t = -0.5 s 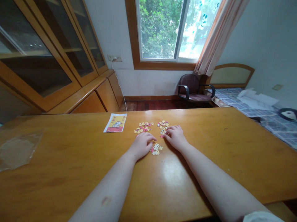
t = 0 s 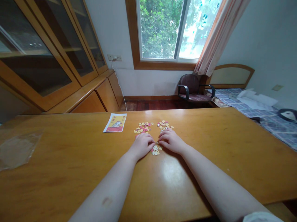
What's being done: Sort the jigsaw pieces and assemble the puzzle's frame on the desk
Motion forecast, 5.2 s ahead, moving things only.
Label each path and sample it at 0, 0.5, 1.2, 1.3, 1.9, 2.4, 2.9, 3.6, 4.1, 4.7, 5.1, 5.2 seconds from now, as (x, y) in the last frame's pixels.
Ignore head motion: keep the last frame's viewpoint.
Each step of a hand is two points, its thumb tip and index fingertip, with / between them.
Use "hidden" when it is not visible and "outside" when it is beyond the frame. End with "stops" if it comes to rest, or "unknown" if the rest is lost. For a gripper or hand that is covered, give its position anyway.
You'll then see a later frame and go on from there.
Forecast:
left hand: (155, 144)/(154, 146) (152, 140)/(152, 141) (149, 142)/(154, 143) (150, 142)/(155, 143) (148, 139)/(153, 138) (148, 139)/(153, 138) (148, 138)/(153, 137) (148, 140)/(154, 139) (147, 142)/(155, 139) (145, 139)/(151, 140) (148, 142)/(152, 137) (147, 139)/(150, 135)
right hand: (159, 142)/(159, 143) (157, 150)/(155, 147) (162, 138)/(162, 139) (163, 139)/(161, 139) (157, 148)/(157, 146) (159, 144)/(155, 139) (159, 144)/(159, 131) (161, 144)/(160, 143) (158, 150)/(153, 148) (158, 146)/(158, 145) (157, 153)/(156, 149) (156, 158)/(154, 152)

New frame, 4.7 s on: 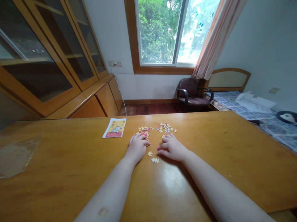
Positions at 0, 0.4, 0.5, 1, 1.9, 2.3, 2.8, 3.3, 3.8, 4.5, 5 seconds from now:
pile of multicolored jigsaw pieces: (166, 129) (166, 129) (166, 129) (166, 129) (166, 129) (163, 129) (160, 125) (160, 123) (163, 123) stops
pile of mostly yellow jigsaw pieces: (144, 131) (144, 131) (144, 131) (144, 131) (144, 131) (145, 136) (146, 136) (145, 136) (144, 137) (146, 147) (156, 152)
left hand: (145, 144)/(151, 145) (149, 148)/(152, 143) (147, 145)/(150, 140) (147, 143)/(150, 141) (146, 144)/(150, 143) (146, 141)/(144, 133) (146, 140)/(142, 131) (146, 140)/(142, 131) (139, 137)/(134, 130) (145, 144)/(146, 133) (154, 148)/(154, 137)
right hand: (159, 152)/(159, 150) (158, 159)/(156, 155) (156, 165)/(154, 158) (157, 156)/(158, 156) (163, 142)/(164, 137) (159, 138)/(167, 123) (156, 131)/(158, 120) (156, 130)/(155, 125) (149, 134)/(146, 126) (145, 142)/(141, 136) (159, 137)/(164, 124)

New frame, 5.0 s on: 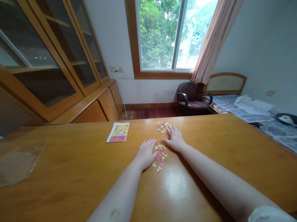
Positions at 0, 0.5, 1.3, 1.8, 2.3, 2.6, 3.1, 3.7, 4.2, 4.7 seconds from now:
pile of multicolored jigsaw pieces: (165, 128) (161, 126) (152, 130) (152, 130) (151, 129) (150, 129) (155, 130) stops
left hand: (158, 152)/(157, 140) (158, 150)/(156, 140) (158, 151)/(156, 141) (157, 150)/(156, 141) (155, 147)/(155, 141) (157, 148)/(156, 140) (159, 149)/(159, 141) (164, 157)/(164, 147) (163, 155)/(164, 146) (162, 169)/(156, 145)
right hand: (162, 141)/(166, 127) (159, 131)/(160, 119) (150, 132)/(149, 125) (150, 138)/(148, 125) (148, 135)/(146, 126) (149, 135)/(146, 126) (163, 121)/(162, 116) (162, 150)/(158, 144) (162, 153)/(159, 143) (164, 169)/(161, 146)

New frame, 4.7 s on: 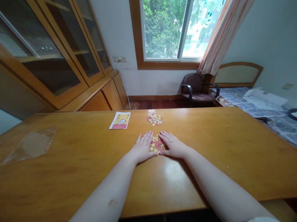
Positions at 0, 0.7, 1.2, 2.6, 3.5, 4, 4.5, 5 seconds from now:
left hand: (158, 154)/(154, 133) (151, 141)/(154, 137) (147, 138)/(148, 138) (146, 141)/(150, 142) (157, 144)/(158, 135) (156, 144)/(158, 136) (152, 141)/(155, 139) (158, 148)/(162, 141)
right hand: (159, 154)/(158, 134) (163, 139)/(163, 138) (164, 138)/(163, 137) (170, 135)/(166, 137) (167, 136)/(162, 136) (168, 137)/(162, 136) (162, 140)/(160, 134) (168, 140)/(165, 143)

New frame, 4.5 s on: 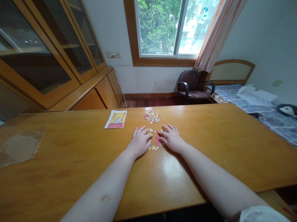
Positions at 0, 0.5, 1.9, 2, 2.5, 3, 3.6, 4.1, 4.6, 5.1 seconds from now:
pile of mostly yellow jigsaw pieces: (155, 139) (155, 138) (153, 139) (153, 138) (150, 139) (148, 135) (148, 135) (148, 135) (148, 135) (149, 132)
left hand: (150, 140)/(153, 137) (156, 147)/(160, 139) (156, 148)/(158, 138) (157, 149)/(159, 141) (150, 147)/(152, 134) (140, 138)/(144, 141) (135, 139)/(140, 139) (140, 141)/(144, 143) (142, 146)/(147, 150) (146, 146)/(155, 146)
right hand: (160, 138)/(158, 133) (166, 138)/(163, 142) (168, 139)/(165, 141) (166, 139)/(165, 138) (163, 139)/(159, 138) (161, 144)/(155, 144) (156, 151)/(153, 143) (158, 149)/(155, 146) (158, 154)/(156, 154) (156, 149)/(152, 139)

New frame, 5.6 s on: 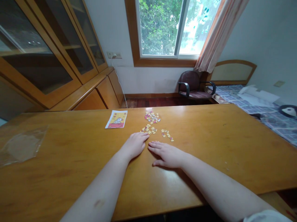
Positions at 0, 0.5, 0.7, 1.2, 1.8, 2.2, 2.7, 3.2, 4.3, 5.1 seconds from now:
left hand: (144, 141)/(150, 136) (149, 140)/(149, 128) (150, 138)/(149, 127) (151, 135)/(152, 127) (151, 136)/(153, 128) (138, 132)/(141, 128) (135, 142)/(135, 140) (142, 146)/(143, 144) (145, 144)/(147, 142) (149, 148)/(151, 147)
right hand: (153, 166)/(148, 147) (156, 148)/(162, 133) (157, 144)/(161, 130) (155, 141)/(156, 128) (154, 141)/(154, 130) (166, 132)/(165, 130) (164, 136)/(162, 135) (158, 144)/(156, 143) (159, 149)/(156, 148) (158, 146)/(160, 146)

